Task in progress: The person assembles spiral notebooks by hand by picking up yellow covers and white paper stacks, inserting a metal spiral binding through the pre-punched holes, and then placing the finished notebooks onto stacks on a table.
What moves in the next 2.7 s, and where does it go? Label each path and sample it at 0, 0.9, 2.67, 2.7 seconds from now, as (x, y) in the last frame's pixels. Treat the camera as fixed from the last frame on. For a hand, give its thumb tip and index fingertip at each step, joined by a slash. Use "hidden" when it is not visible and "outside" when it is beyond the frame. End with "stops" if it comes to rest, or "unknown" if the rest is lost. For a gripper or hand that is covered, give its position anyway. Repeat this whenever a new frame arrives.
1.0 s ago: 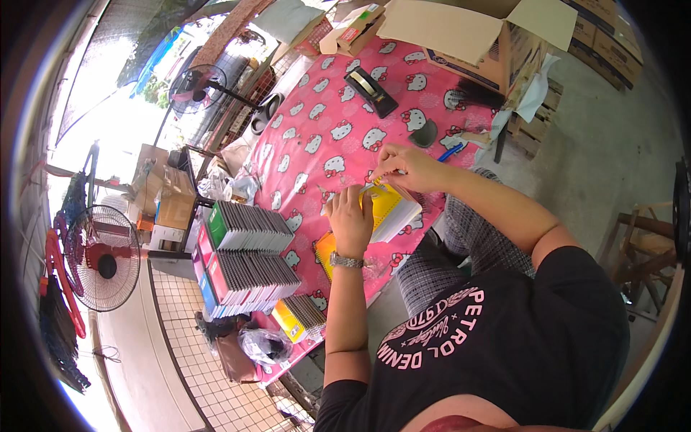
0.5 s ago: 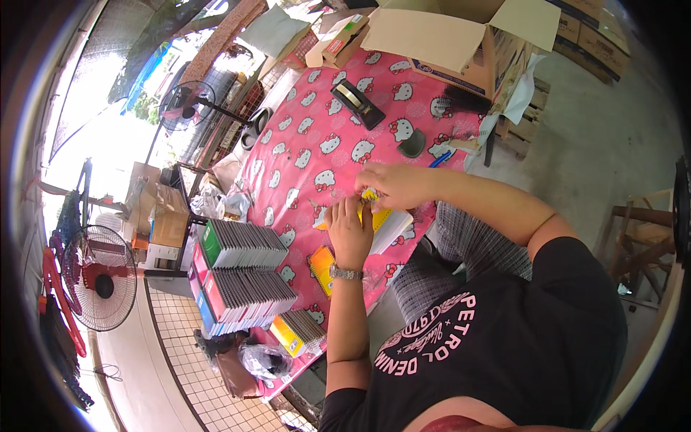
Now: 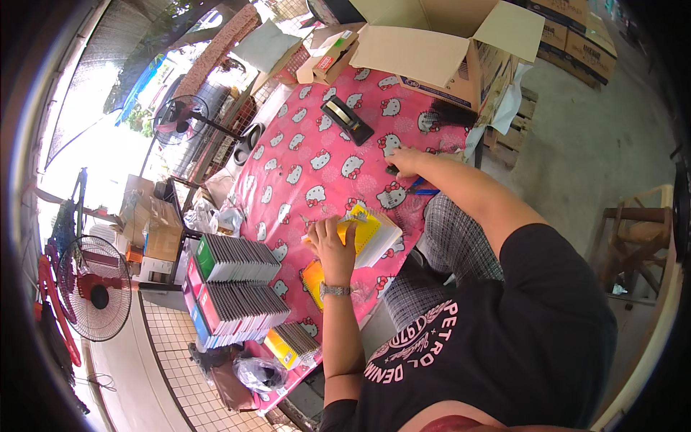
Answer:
yellow spiral notebook: (354, 231) (355, 233) (337, 220) (336, 216)
small dark green pad: (393, 168) (356, 196) (399, 165) (399, 165)
left hand: (351, 225)/(341, 218) (355, 226)/(341, 219) (325, 231)/(325, 226) (323, 233)/(324, 227)
right hand: (395, 175)/(391, 162) (362, 201)/(350, 206) (326, 226)/(327, 220) (326, 232)/(327, 226)

